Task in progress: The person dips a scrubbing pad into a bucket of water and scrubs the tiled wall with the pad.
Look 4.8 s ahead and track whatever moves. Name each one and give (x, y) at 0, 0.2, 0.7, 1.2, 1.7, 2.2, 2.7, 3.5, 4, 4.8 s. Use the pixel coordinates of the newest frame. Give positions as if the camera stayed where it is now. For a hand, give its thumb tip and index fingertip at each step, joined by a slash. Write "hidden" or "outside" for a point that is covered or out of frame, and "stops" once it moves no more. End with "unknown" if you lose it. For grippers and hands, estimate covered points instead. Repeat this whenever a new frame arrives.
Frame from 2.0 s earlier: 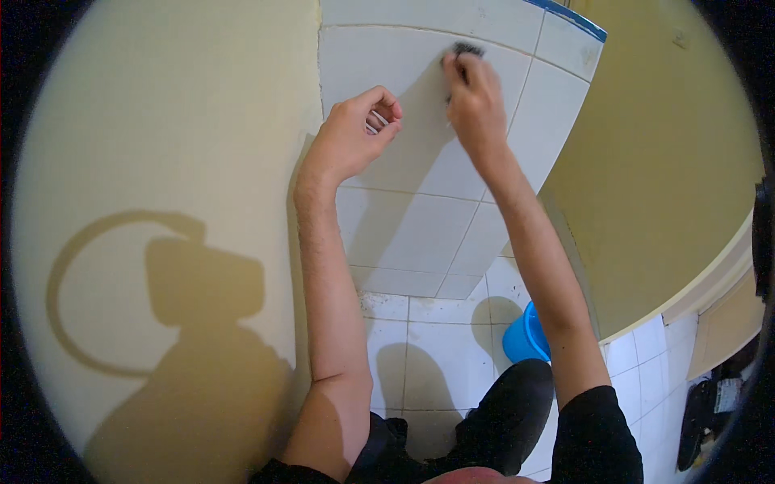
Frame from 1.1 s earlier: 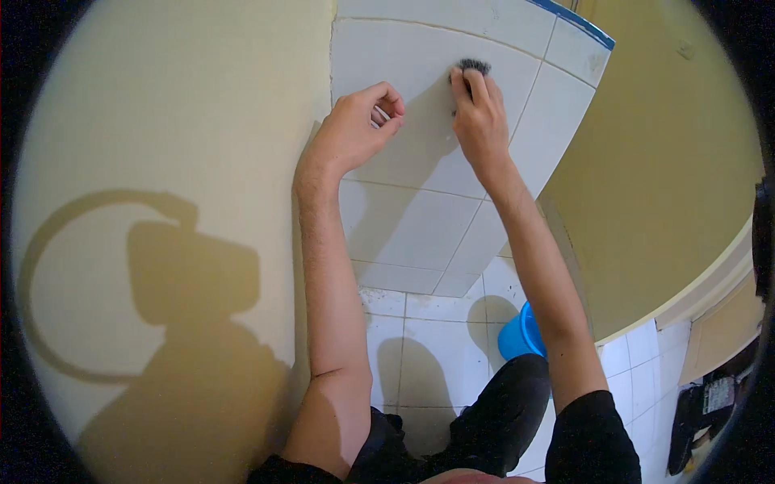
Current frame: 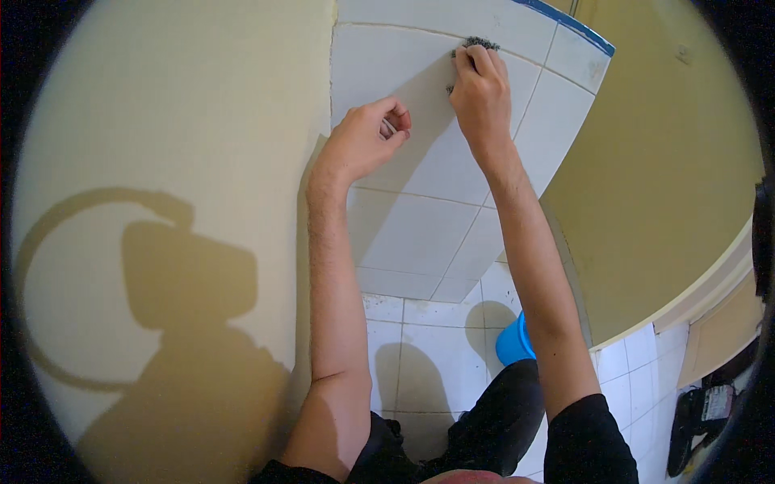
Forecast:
dark steel wool scrubbing pad: (477, 56) (474, 86) (470, 80) (473, 84) (470, 64) (470, 77) (470, 76) (470, 63) (474, 81) (489, 82)
left hand: (404, 134)/(399, 128) (404, 133)/(399, 126) (402, 134)/(399, 127) (406, 130)/(411, 112) (408, 126)/(399, 118) (405, 127)/(395, 120) (404, 131)/(399, 122) (403, 132)/(395, 123) (402, 129)/(395, 120) (405, 133)/(398, 125)
right hand: (459, 78)/(457, 59) (457, 101)/(455, 82) (455, 96)/(453, 84) (456, 97)/(454, 81) (455, 81)/(453, 66) (456, 87)/(454, 76) (455, 86)/(453, 79) (454, 81)/(451, 71) (453, 90)/(453, 82) (471, 91)/(471, 79)

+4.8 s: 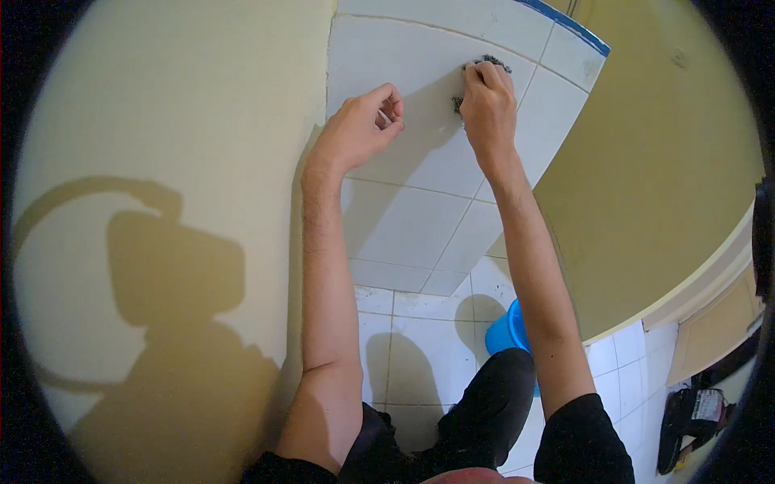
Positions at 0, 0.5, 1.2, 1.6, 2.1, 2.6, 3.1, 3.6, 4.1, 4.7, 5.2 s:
dark steel wool scrubbing pad: (483, 76) (477, 68) (451, 81) (454, 85) (448, 71) (450, 69) (451, 76) (440, 87) (434, 64) (423, 74) (435, 52)
right hand: (464, 84)/(465, 72) (459, 74)/(458, 64) (432, 88)/(433, 81) (437, 86)/(436, 79) (433, 76)/(433, 66) (436, 78)/(436, 70) (431, 82)/(431, 75) (427, 69)/(427, 66) (421, 66)/(421, 61) (414, 85)/(411, 81) (418, 66)/(415, 60)

